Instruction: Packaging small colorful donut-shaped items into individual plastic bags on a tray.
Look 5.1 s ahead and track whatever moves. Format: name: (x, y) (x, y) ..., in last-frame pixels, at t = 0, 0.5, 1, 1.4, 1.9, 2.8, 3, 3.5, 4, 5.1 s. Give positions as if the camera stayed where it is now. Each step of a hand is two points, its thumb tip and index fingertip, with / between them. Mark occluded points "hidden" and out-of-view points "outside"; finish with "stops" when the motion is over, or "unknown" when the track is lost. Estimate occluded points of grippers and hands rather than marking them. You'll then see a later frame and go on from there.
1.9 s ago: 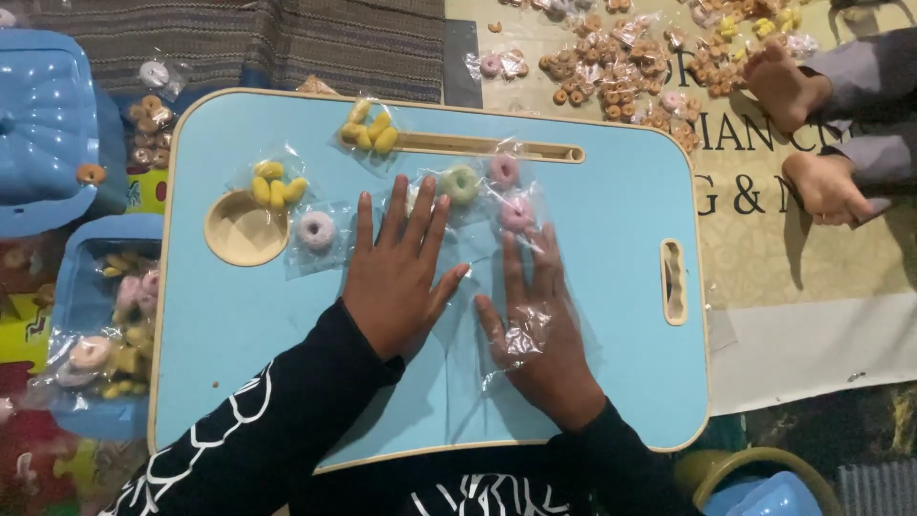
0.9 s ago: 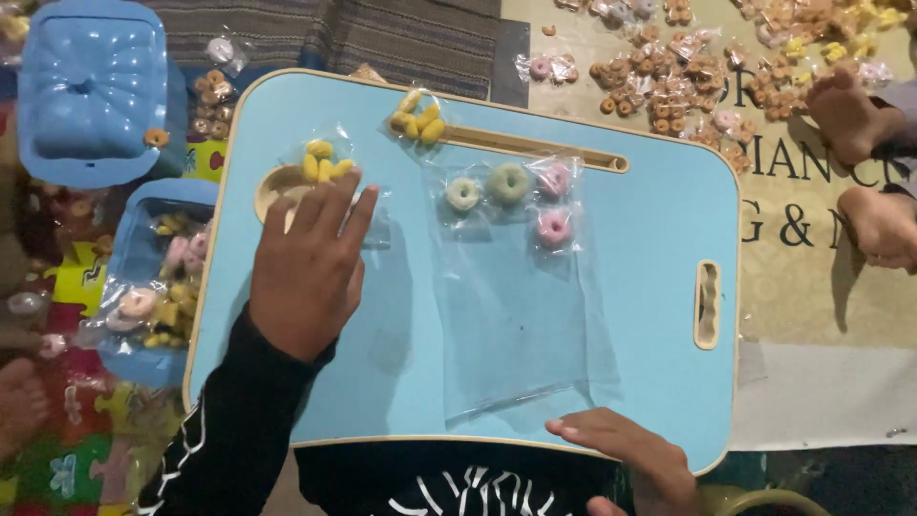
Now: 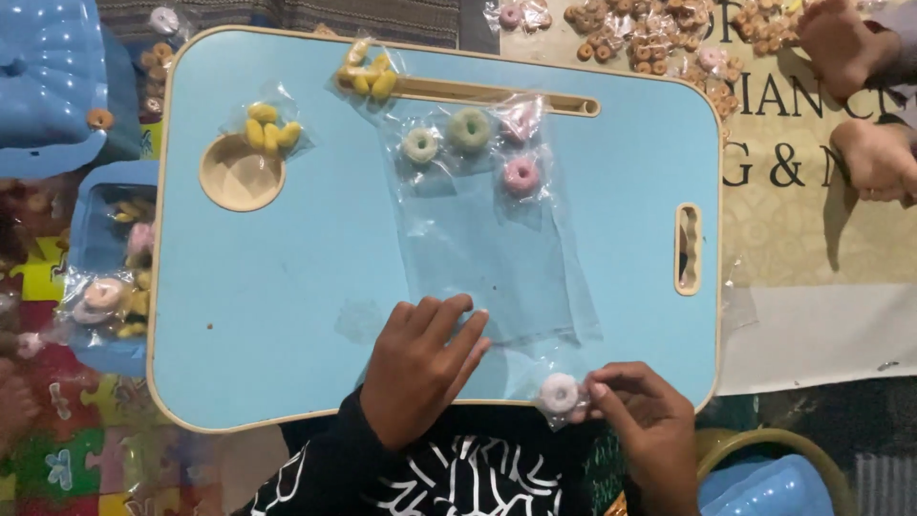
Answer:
large clear plastic bag: (487, 229) (480, 225) (483, 221) (486, 222) (483, 225) (478, 246) stops
wrapped lilac donut: (559, 391) (500, 287) (484, 265) (468, 204) (471, 190) (461, 205) stops
wrapped peach donut: (103, 294) (103, 294) (103, 294) (103, 294) (103, 294) (83, 276) (97, 273) (29, 264) (503, 361) (510, 332)
wrapped lilac donut: (86, 311) (86, 311) (86, 311) (86, 311) (86, 311) (65, 297) (73, 298) outside (463, 366) (350, 279)
left hand: (479, 343)/(478, 312) (482, 345)/(481, 331) (493, 350)/(494, 332) (497, 348)/(498, 337) (484, 350)/(466, 331) (80, 297)/(32, 273) (89, 296)/(61, 288) (32, 300)/outside (478, 395)/(465, 372) (478, 356)/(486, 340)
right hand: (594, 393)/(594, 379) (532, 358)/(534, 315) (476, 346)/(483, 282) (451, 290)/(474, 215) (459, 294)/(481, 214) (627, 300)/(613, 303) (634, 296)/(617, 306) (624, 305)/(615, 305) (485, 386)/(490, 359) (521, 396)/(533, 335)

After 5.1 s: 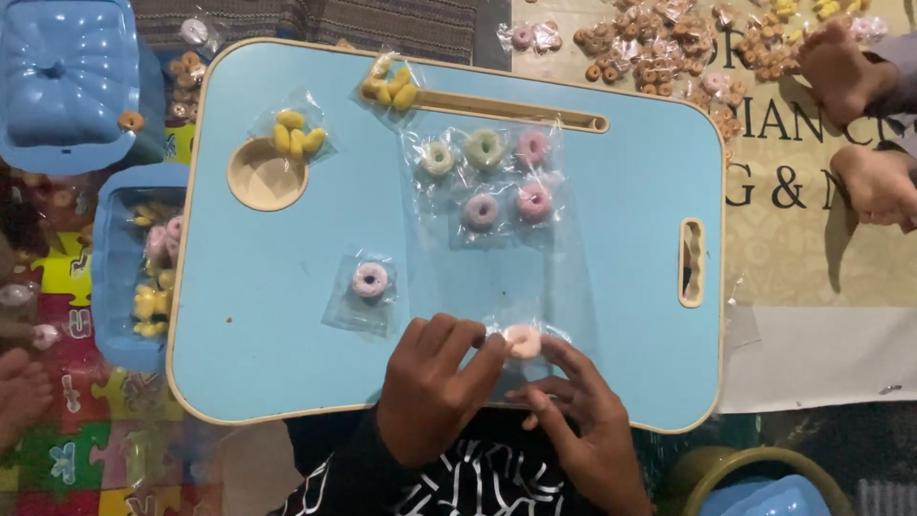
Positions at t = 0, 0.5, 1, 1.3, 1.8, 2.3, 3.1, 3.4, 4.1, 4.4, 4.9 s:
large clear plastic bag: (494, 247) (497, 264) (486, 257) (494, 253) (490, 270) (490, 270) (518, 261) (512, 261) (510, 255) (500, 254) (516, 261)
wrapped lilac donut: (480, 212) (480, 212) (481, 220) (491, 218) (501, 224) stops
wrapped peach donut: (521, 341) (463, 257) (436, 240) (449, 233) (461, 245) stops
wrapped lilac donut: (370, 280) (370, 280) (370, 280) (370, 280) (390, 296) (412, 314) (593, 379) (591, 299) (575, 290) (564, 253) (560, 261)
left hand: (493, 358)/(501, 341) (513, 372)/(513, 360) (505, 368)/(499, 357) (465, 287)/(452, 252) (440, 288)/(437, 234) (402, 355)/(390, 326) (520, 368)/(522, 329) (519, 368)/(521, 356) (517, 369)/(515, 358) (506, 353)/(508, 346) (141, 290)/(128, 280)
right hand: (532, 400)/(545, 342) (483, 321)/(475, 275) (465, 291)/(455, 237) (465, 298)/(478, 227) (523, 441)/(502, 381) (489, 481)/(449, 433) (617, 400)/(611, 418) (580, 386)/(560, 337) (527, 367)/(550, 305) (503, 337)/(531, 263) (620, 417)/(620, 387)

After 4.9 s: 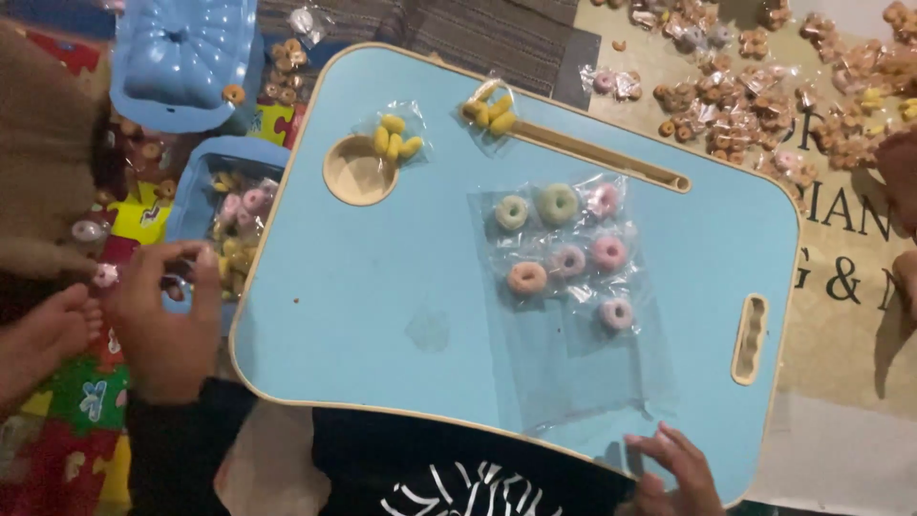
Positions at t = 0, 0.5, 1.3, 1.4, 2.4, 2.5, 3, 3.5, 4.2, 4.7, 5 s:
wrapped thick pink donut: hidden hidden (201, 177) (234, 175) (652, 233) (662, 229) (690, 208) (714, 203) (607, 277) stops
wrapped speckled lilac donut: hidden hidden (162, 152) (175, 148) (483, 169) (478, 172) (507, 151) stops
wrapped pink donut: hidden hidden (143, 190) (156, 187) (429, 181) (426, 181) (435, 188) (446, 197) stops
left hand: (209, 260)/(200, 247) (242, 196)/(246, 177) (181, 190)/(152, 169) (204, 187)/(177, 169) (438, 195)/(448, 158) (435, 201)/(445, 161) (514, 265)/(510, 161) (582, 301)/(585, 255) (595, 287)/(577, 281) (594, 289)/(576, 290) (591, 281)/(586, 287)
right hand: (646, 475)/(650, 443) (703, 464)/(744, 397) (689, 414)/(682, 392) (695, 397)/(688, 383) (648, 246)/(643, 240) (658, 239)/(651, 233) (680, 223)/(678, 210) (713, 216)/(702, 204) (610, 286)/(594, 290) (611, 292)/(593, 296) (618, 290)/(600, 299)

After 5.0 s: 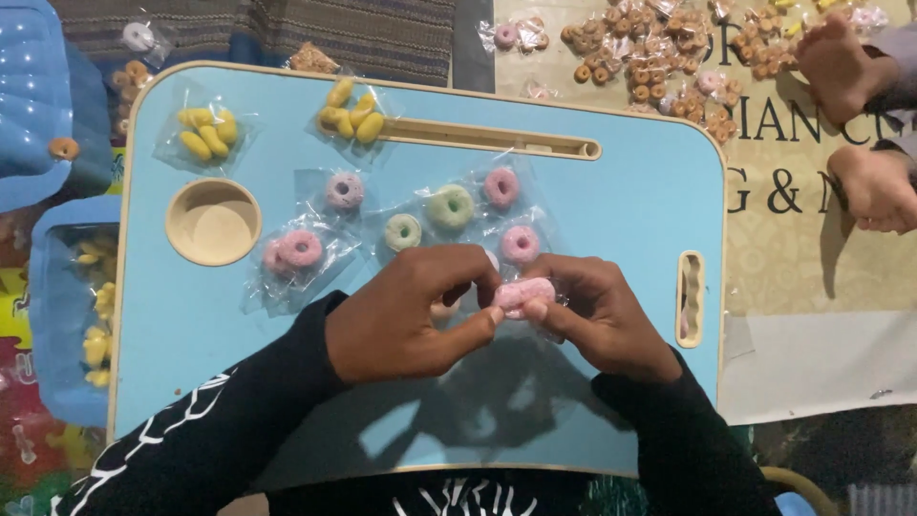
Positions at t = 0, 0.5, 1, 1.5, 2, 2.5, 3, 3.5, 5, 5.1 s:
wrapped thick pink donut: (524, 295) (526, 298) (521, 295) (519, 287) (513, 293) (509, 274) (506, 284) (501, 288) stops
left hand: (495, 308)/(493, 313) (499, 307)/(496, 312) (503, 302)/(490, 308) (488, 304)/(498, 299) (501, 297)/(489, 299) (492, 286)/(482, 286) (501, 293)/(481, 293) (486, 297)/(483, 296) (501, 292)/(474, 290) (502, 290)/(476, 288)
right hand: (534, 303)/(521, 311) (536, 304)/(519, 313) (518, 300)/(506, 305) (521, 293)/(511, 303) (513, 298)/(498, 305) (524, 286)/(500, 281) (518, 291)/(489, 281) (511, 291)/(484, 281) (513, 296)/(490, 274) (511, 295)/(484, 279)

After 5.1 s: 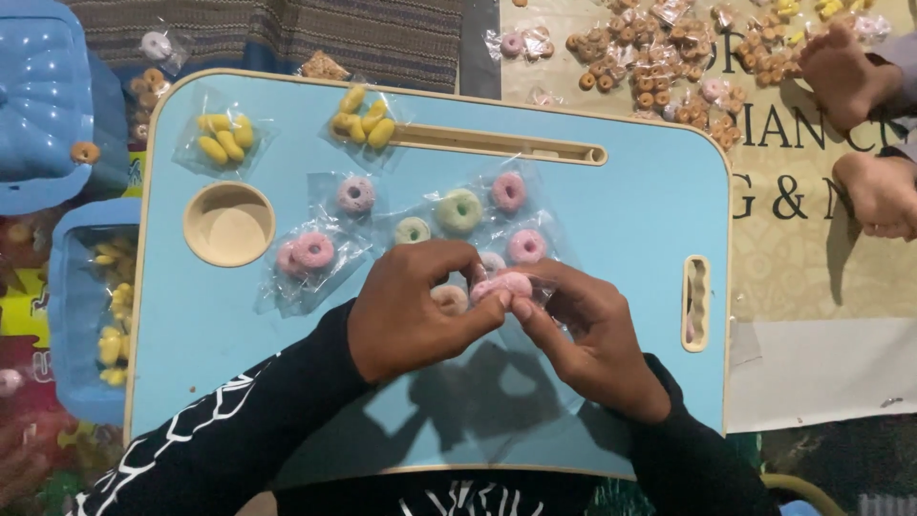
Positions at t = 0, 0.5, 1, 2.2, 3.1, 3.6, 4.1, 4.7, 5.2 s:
large clear plastic bag: (493, 305) (493, 305) (493, 305) (493, 305) (493, 305) (493, 305) (493, 305) (492, 284) (504, 301)
wrapped thick pink donut: (503, 288) (504, 294) (504, 289) (521, 299) (514, 305) (519, 300) (515, 308) (650, 366) (560, 406)
left hand: (507, 291)/(481, 289) (505, 289)/(483, 292) (501, 287)/(481, 290) (501, 300)/(498, 299) (496, 302)/(501, 304) (497, 307)/(499, 302) (492, 307)/(509, 308) (532, 396)/(515, 384) (533, 402)/(525, 399)
right hand: (515, 296)/(489, 280) (514, 304)/(488, 286) (512, 303)/(491, 284) (535, 310)/(515, 299) (532, 306)/(508, 294) (536, 305)/(513, 290) (533, 309)/(511, 294) (662, 400)/(694, 359) (565, 432)/(569, 418)

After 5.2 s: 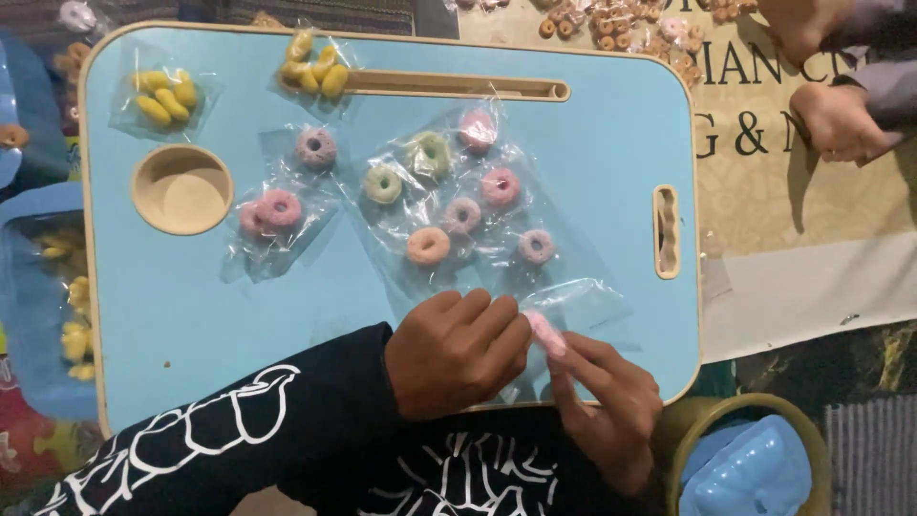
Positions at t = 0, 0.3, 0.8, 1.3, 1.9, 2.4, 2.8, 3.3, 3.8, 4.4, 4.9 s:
large clear plastic bag: (480, 236) (475, 239) (478, 240) (479, 239) (473, 235) (473, 235) (473, 235) (466, 234) (452, 242) (462, 249) (467, 247)
wrapped thick pink donut: (545, 333) (486, 282) (467, 282) (484, 257) (474, 252) (474, 252) (474, 252) (474, 252) (474, 252) (463, 278) (455, 297)
wrapped pink donut: (279, 208) (279, 208) (279, 208) (279, 208) (324, 239) (364, 267) (547, 336) (491, 332) (435, 269) (421, 287) (407, 278)
left hand: (517, 333)/(509, 329) (535, 363)/(509, 351) (468, 242)/(491, 180) (467, 241)/(489, 176) (324, 224)/(309, 165) (341, 299)/(346, 266) (471, 359)/(473, 316) (454, 334)/(451, 328) (467, 362)/(459, 347) (450, 357)/(440, 298) (449, 348)/(436, 298)
right hand: (552, 364)/(555, 347) (509, 362)/(510, 321) (481, 359)/(470, 277) (479, 348)/(499, 268) (551, 399)/(531, 398) (512, 414)/(514, 369) (563, 382)/(544, 355) (498, 383)/(501, 348) (446, 374)/(442, 316) (449, 369)/(438, 303) (471, 382)/(453, 332)

